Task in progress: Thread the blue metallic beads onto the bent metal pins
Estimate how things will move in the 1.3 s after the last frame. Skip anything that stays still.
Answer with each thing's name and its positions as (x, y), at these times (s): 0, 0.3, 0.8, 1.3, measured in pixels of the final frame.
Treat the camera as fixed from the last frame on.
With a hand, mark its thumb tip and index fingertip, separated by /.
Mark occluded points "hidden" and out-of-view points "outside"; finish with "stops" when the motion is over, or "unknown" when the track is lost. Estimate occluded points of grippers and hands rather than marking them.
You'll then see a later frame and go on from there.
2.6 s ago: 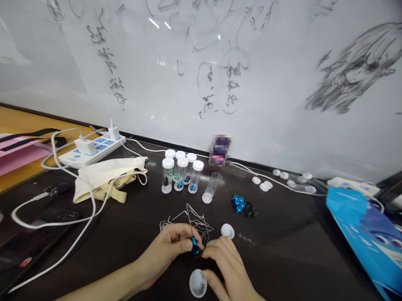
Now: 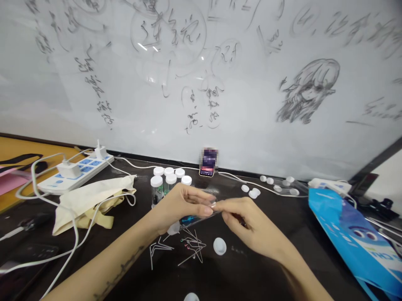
blue metallic bead with pin: (188, 221) (184, 229) (186, 219) hidden
clear plastic tube: (191, 219) (193, 223) (193, 207) (204, 211)
white tube cap: (220, 246) (220, 246) (218, 245) (222, 203)
left hand: (213, 213)/(217, 200) (217, 215)/(221, 200) (209, 199)/(211, 193) (217, 212)/(219, 207)
right hand: (226, 214)/(207, 215) (218, 222)/(210, 225) (224, 258)/(216, 239) (221, 208)/(220, 200)

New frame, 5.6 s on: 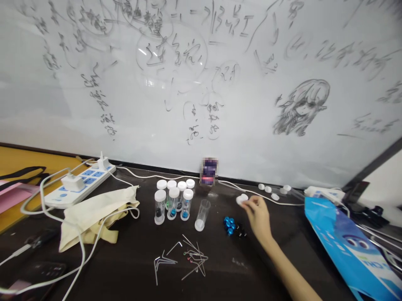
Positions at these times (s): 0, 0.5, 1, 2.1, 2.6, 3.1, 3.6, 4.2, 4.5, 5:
white tube cap: (241, 201) (207, 232) stops
bent metal pin with pink tip: hidden hidden hidden hidden (192, 259) (192, 259) (193, 259) (202, 292) (202, 292) (202, 298)
right hand: (243, 203)/(241, 205) (225, 232)/(220, 229) (230, 234)/(231, 232) (238, 230)/(238, 234) (225, 255)/(229, 265) (208, 277)/(206, 266) (207, 281)/(193, 267) (214, 279)/(207, 283) (214, 276)/(207, 282) (212, 284)/(205, 289)

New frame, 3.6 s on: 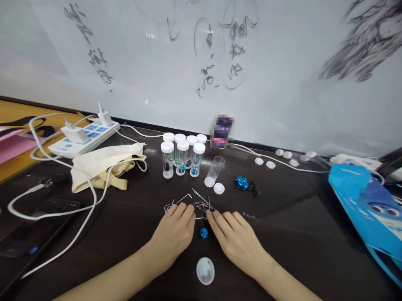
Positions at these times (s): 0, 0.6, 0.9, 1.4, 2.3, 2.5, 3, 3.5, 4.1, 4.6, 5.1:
bent metal pin with pink tip: (204, 209) (214, 236) (215, 236) (214, 240) (211, 244) stops
small silver hex key: hidden hidden hidden hidden hidden hidden (233, 293) (239, 269) (225, 265) (216, 263) (212, 272)
left hand: (189, 217)/(193, 217) (185, 217)/(189, 218) (185, 215)/(188, 218) (178, 190)/(181, 194) (177, 200)/(179, 204) (174, 198)/(178, 201) (207, 269)/(219, 283) (212, 281)/(207, 274) (212, 298)/(208, 262) (208, 295)/(210, 274) (199, 278)/(207, 268)
right hand: (219, 228)/(204, 215) (228, 227)/(220, 230) (228, 225)/(221, 229) (225, 231)/(218, 234) (229, 235)/(219, 227) (240, 225)/(232, 218) (230, 295)/(220, 275) (242, 269)/(229, 276) (236, 260)/(222, 266) (229, 264)/(221, 267) (227, 271)/(218, 277)

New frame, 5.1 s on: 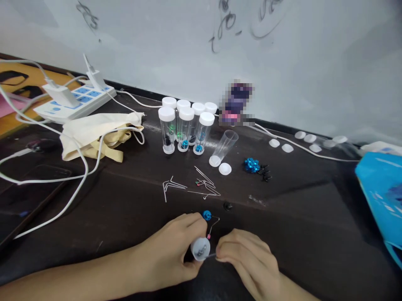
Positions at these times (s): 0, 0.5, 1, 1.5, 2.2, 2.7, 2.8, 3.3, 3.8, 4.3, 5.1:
bent metal pin with pink tip: (212, 227) (212, 227) (212, 227) (212, 227) (212, 227) (212, 227) (212, 228) (215, 192) (210, 195) (213, 193) (215, 197)
small silver hex key: (211, 255) (209, 250) (208, 248) (210, 242) (230, 252) (242, 229) (240, 227) (228, 227) (219, 221) stops
small translucent cup: (200, 248) (200, 246) (200, 246) (199, 242) (205, 256) stops
left hand: (197, 257)/(206, 250) (197, 256)/(203, 248) (197, 255)/(203, 248) (199, 251)/(201, 242) outside/(204, 239) (212, 223)/(220, 219) (213, 220)/(217, 219) (213, 221)/(208, 212) (212, 229)/(210, 217) (211, 227)/(212, 217) (213, 232)/(212, 219)
right hand: (229, 257)/(218, 261) (230, 255)/(215, 255) (228, 256)/(211, 251) (230, 246)/(214, 244) (240, 242)/(232, 246) (246, 226)/(242, 230) (246, 226)/(241, 230) (239, 236)/(237, 234) (231, 234)/(227, 233) (230, 235)/(226, 232) (229, 235)/(224, 233)

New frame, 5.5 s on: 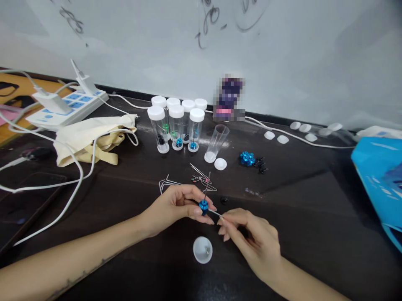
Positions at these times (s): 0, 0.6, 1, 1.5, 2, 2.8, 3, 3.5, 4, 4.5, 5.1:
bent metal pin with pink tip: (207, 184) (215, 187) (213, 188) (212, 187) (205, 181) (205, 186) (203, 186) (196, 187) (207, 185) (207, 187) (204, 188)
left hand: (206, 212)/(209, 205) (208, 220)/(208, 208) (208, 225)/(202, 207) (208, 224)/(202, 208) (204, 204)/(215, 209) (205, 211)/(215, 211) (204, 212)/(215, 211) (203, 210)/(215, 210) (206, 211)/(212, 211) (204, 225)/(207, 209) (206, 218)/(208, 209)

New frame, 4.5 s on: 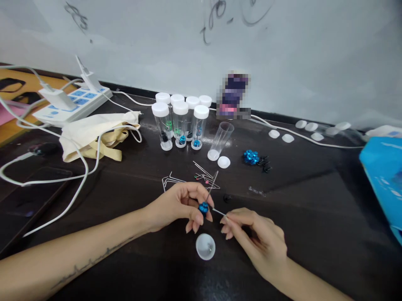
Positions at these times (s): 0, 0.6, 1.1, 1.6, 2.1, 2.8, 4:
bent metal pin with pink tip: (211, 185) (208, 186) (210, 190) (214, 192) (219, 195) (220, 203) (211, 192)
left hand: (208, 222)/(211, 207) (210, 215)/(212, 206) (210, 221)/(209, 208) (211, 221)/(210, 210) (213, 215)/(213, 209) (213, 216)/(213, 216) (213, 212)/(214, 211)
right hand: (232, 224)/(227, 223) (231, 224)/(226, 223) (229, 223)/(225, 222) (230, 224)/(224, 222) (227, 220)/(225, 225) (222, 213)/(227, 209) (231, 216)/(220, 212)

